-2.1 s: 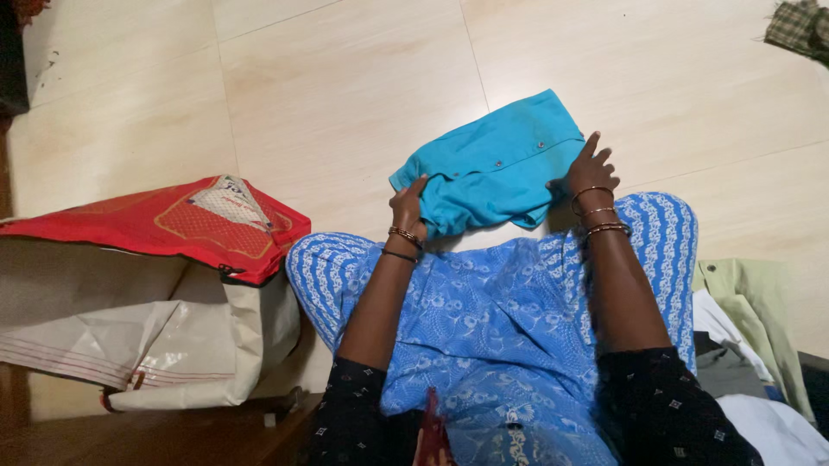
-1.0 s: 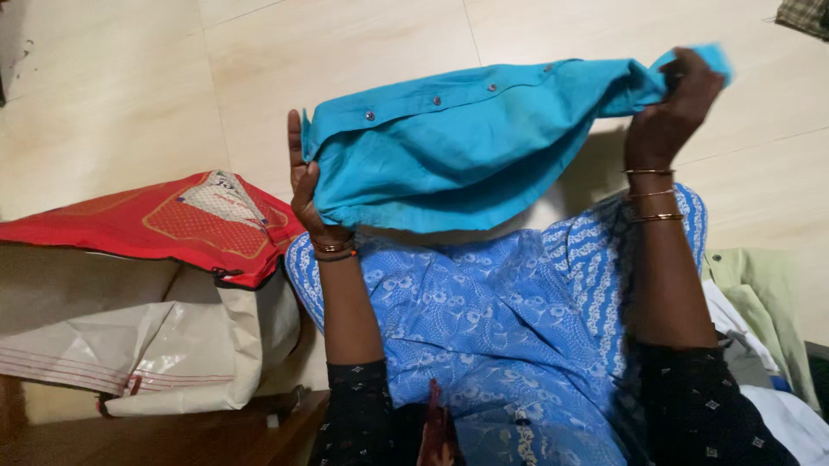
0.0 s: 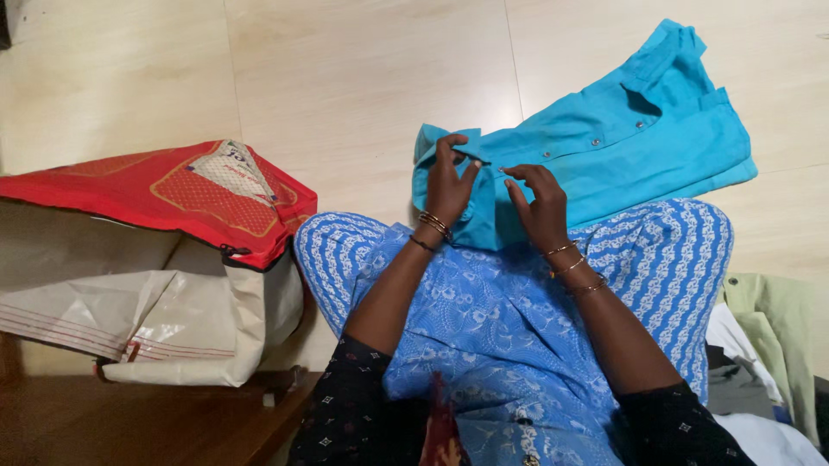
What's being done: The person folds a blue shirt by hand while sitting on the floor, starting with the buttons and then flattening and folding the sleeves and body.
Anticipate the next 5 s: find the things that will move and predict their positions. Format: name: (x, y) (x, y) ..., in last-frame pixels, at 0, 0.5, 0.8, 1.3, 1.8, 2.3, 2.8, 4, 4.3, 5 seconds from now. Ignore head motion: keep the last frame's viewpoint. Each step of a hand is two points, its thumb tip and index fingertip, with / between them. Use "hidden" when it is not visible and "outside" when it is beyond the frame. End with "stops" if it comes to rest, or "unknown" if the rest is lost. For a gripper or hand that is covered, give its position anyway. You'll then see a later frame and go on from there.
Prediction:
turquoise blue button-up shirt: (586, 155) (592, 157) (595, 159) (600, 156) (596, 159) (597, 160) (600, 162) (597, 158) (596, 158) (608, 161)
left hand: (479, 164)/(462, 141) (495, 177)/(475, 149) (498, 177)/(477, 153) (494, 190)/(469, 175) (500, 195)/(474, 170) (515, 214)/(498, 186) (504, 216)/(483, 210) (492, 180)/(491, 178) (500, 186)/(495, 185) (498, 203)/(487, 189)
right hand: (506, 182)/(506, 170) (508, 181)/(513, 176) (508, 184)/(514, 181) (505, 187)/(508, 187) (503, 193)/(513, 190) (521, 179)/(522, 186) (525, 181)/(537, 168) (509, 193)/(517, 175) (509, 187)/(515, 184) (554, 159)/(557, 162)

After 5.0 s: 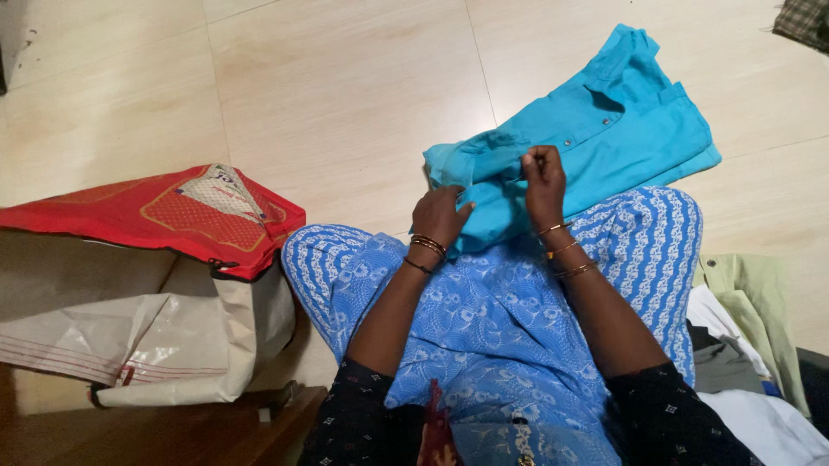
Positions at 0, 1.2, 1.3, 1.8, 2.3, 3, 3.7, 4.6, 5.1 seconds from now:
turquoise blue button-up shirt: (576, 153) (570, 153) (570, 154) (574, 154) (573, 151) (566, 152) (564, 153) (545, 158) (537, 150)
left hand: (476, 201)/(465, 189) (471, 180)/(468, 177) (477, 183)/(474, 181) (481, 187)/(480, 184) (485, 206)/(483, 196) (486, 189)/(482, 185) (488, 183)/(490, 180) (468, 189)/(470, 184) (483, 184)/(479, 190)
right hand: (526, 155)/(529, 157) (488, 188)/(491, 172) (484, 188)/(487, 175) (505, 168)/(510, 169) (493, 176)/(496, 172) (493, 190)/(495, 178) (503, 178)/(507, 178) (483, 194)/(484, 173) (491, 182)/(493, 172)

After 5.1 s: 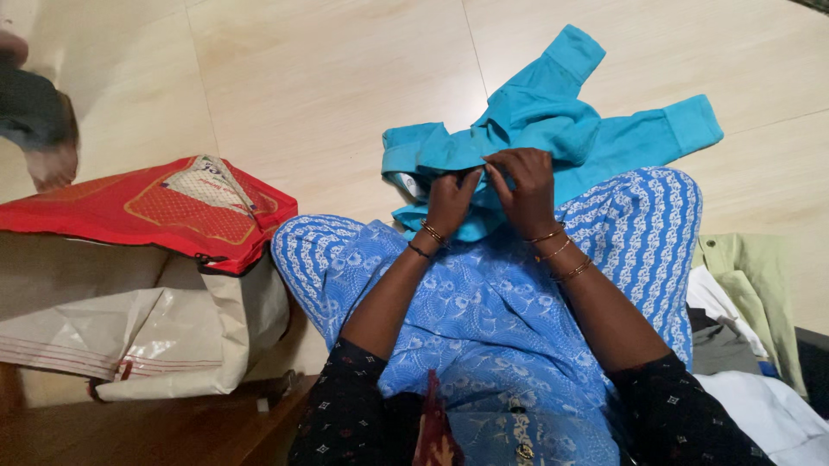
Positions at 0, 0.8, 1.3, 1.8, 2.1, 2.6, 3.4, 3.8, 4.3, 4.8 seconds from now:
turquoise blue button-up shirt: (534, 135) (529, 159) (527, 141) (524, 128) (525, 136) (522, 131) (523, 155) (512, 163) (503, 168) (489, 165)
left hand: (479, 171)/(476, 178) (488, 182)/(478, 180) (487, 181)/(485, 186) (487, 180)/(482, 181) (475, 177)/(471, 177) (485, 175)/(474, 171) (490, 182)/(488, 179) (420, 184)/(383, 153) (433, 191)/(399, 190) (405, 156)/(397, 163)
right hand: (485, 169)/(487, 159) (575, 116)/(571, 123) (481, 186)/(472, 180) (499, 178)/(493, 163) (491, 183)/(493, 178) (497, 163)/(501, 164) (555, 128)/(555, 130) (568, 144)/(561, 100) (525, 171)/(512, 155) (520, 176)/(503, 158)

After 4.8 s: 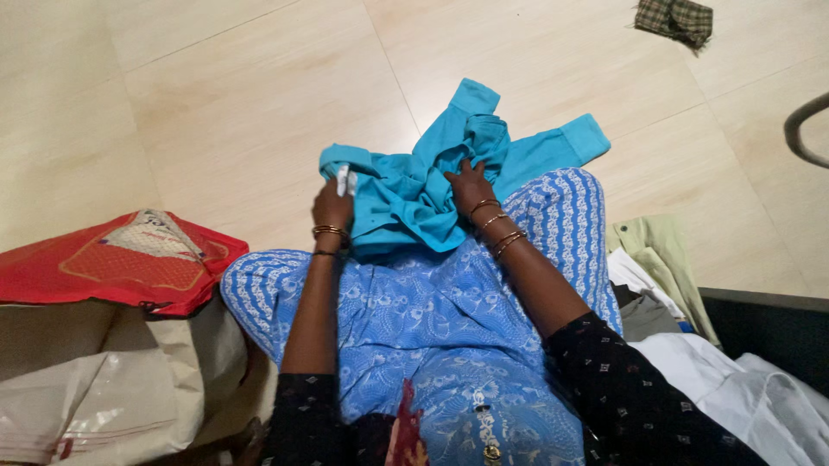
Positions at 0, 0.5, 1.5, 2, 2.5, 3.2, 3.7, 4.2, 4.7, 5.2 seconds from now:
turquoise blue button-up shirt: (430, 181) (423, 178) (473, 123) (459, 126) (475, 120) (473, 133) (471, 130) (479, 128) stops
left hand: (351, 180)/(344, 188) (316, 172)/(325, 169) (345, 181)/(342, 175) (327, 159)/(316, 157) (364, 182)/(343, 176) (369, 161)/(357, 136) (344, 157)/(348, 148) (381, 184)/(376, 175) (392, 187)/(377, 180) (403, 193)/(397, 186)
right hand: (459, 189)/(442, 174) (459, 180)/(445, 164) (436, 219)/(429, 199) (425, 216)/(425, 214) (426, 178)/(434, 165) (384, 271)/(371, 265) (386, 228)/(388, 215) (402, 206)/(401, 195) (409, 204)/(405, 199) (411, 194)/(411, 187)

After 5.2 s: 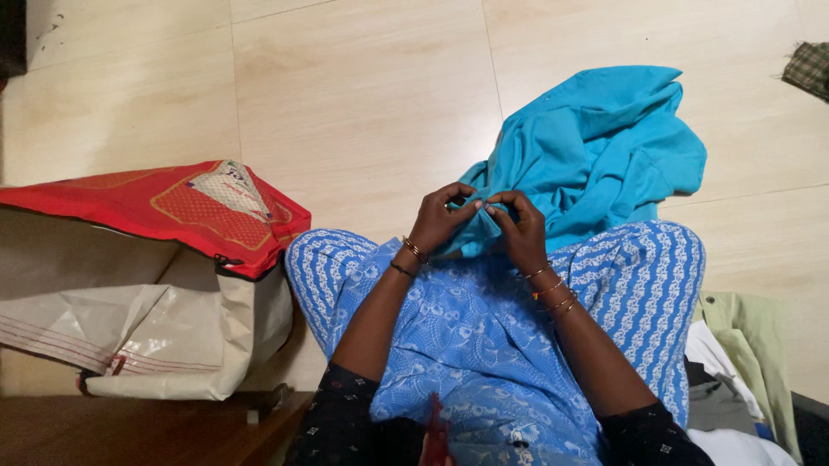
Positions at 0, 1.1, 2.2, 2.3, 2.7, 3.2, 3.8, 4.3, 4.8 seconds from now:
left hand: (480, 205)/(474, 196) (485, 217)/(476, 205) (477, 211)/(475, 208) (480, 209)/(473, 205) (479, 218)/(472, 210) (471, 218)/(473, 209) (466, 216)/(464, 207) (470, 206)/(451, 192) (441, 217)/(446, 213)
right hand: (490, 208)/(492, 202) (485, 212)/(499, 199) (485, 211)/(490, 204) (485, 212)/(490, 204) (483, 215)/(488, 207) (482, 219)/(483, 211) (478, 219)/(496, 198) (494, 202)/(495, 205) (535, 213)/(529, 195)

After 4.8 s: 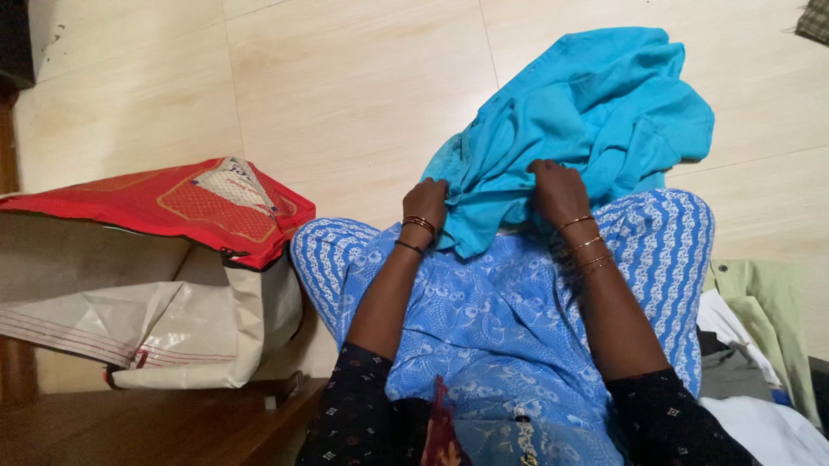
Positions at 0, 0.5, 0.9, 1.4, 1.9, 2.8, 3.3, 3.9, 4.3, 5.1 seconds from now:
turquoise blue button-up shirt: (580, 132) (563, 136) (565, 135) (562, 131) (562, 132) (559, 128) (566, 125) (565, 127) (568, 125) (568, 136)
left hand: (440, 199)/(444, 195) (406, 185)/(406, 184) (436, 176)/(430, 159) (443, 168)/(430, 164) (444, 173)/(438, 167) (474, 181)/(470, 180) (481, 186)/(479, 183) (483, 189)/(480, 185) (486, 193)/(478, 185) (477, 198)/(472, 192)
right hand: (533, 188)/(526, 170) (569, 159)/(576, 150) (547, 181)/(551, 166) (544, 180)/(550, 163) (464, 205)/(467, 205) (486, 202)/(482, 190) (491, 192)/(491, 185) (493, 186)/(494, 183) (491, 191)/(492, 186) (478, 200)/(486, 192)

